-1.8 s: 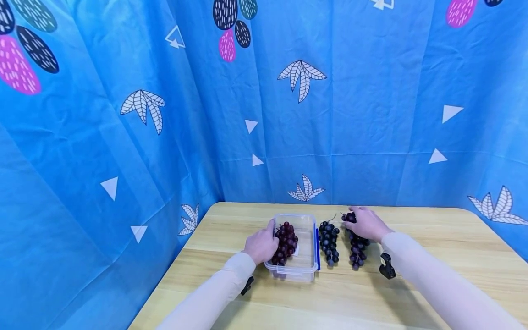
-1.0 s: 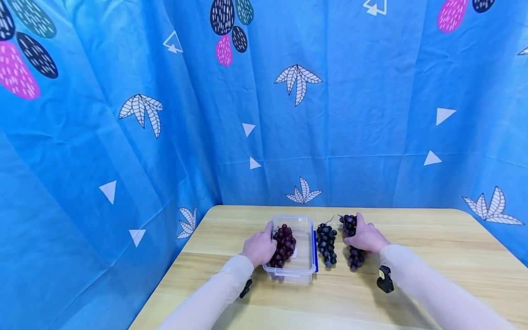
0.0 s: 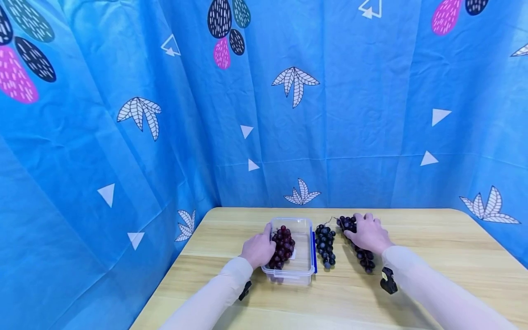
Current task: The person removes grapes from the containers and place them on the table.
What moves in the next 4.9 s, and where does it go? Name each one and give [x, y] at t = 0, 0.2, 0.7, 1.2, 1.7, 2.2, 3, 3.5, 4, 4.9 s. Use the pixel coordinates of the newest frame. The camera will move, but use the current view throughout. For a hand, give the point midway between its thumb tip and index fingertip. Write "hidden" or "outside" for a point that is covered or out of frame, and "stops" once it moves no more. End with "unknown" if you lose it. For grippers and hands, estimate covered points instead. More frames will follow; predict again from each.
right hand: [348, 225] [348, 226] [349, 229] [349, 226] [352, 227] [351, 227] [334, 221] [313, 223] [296, 224] [274, 230]

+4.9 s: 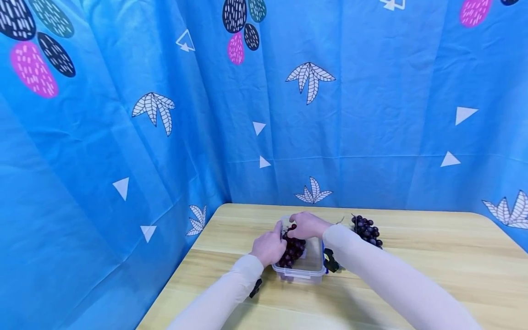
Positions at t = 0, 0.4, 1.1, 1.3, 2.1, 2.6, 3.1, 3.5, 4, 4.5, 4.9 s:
red grape bunch: [293, 247] [293, 247] [293, 248] [294, 248] [299, 251] [300, 251] [304, 253] [307, 252] [309, 248] [317, 236] [323, 231]
right hand: [285, 229] [283, 229] [283, 236] [283, 237] [283, 241] [285, 245] [290, 243] [292, 238] [293, 230] [300, 219] [308, 213]

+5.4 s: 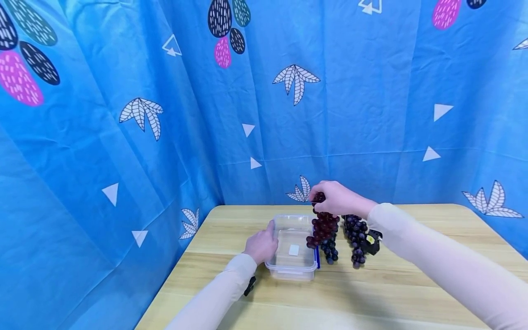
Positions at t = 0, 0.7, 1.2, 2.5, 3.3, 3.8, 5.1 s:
red grape bunch: [323, 224] [356, 225] [382, 233] [410, 251] [395, 243] [392, 242] [390, 243]
right hand: [310, 206] [342, 205] [364, 214] [393, 231] [375, 219] [372, 217] [367, 219]

